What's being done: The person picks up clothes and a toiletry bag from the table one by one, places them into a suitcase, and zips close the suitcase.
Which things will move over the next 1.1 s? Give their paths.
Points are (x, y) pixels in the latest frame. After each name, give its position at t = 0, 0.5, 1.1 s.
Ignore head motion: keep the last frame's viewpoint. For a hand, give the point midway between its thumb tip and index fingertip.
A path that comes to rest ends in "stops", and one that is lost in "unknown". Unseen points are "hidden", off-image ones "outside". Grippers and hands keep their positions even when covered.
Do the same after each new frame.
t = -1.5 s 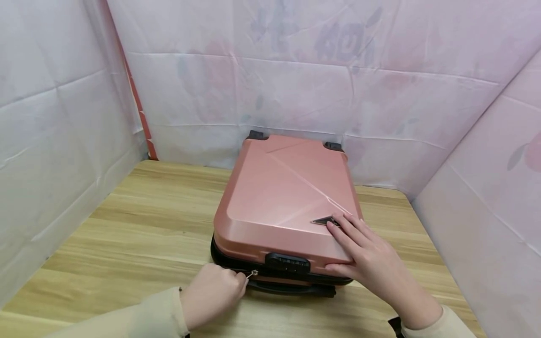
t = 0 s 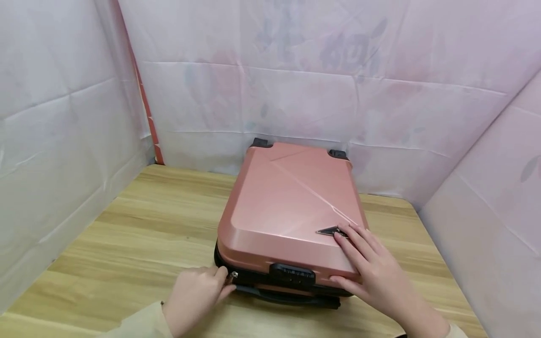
left hand: (232, 289) (230, 286) (225, 299)

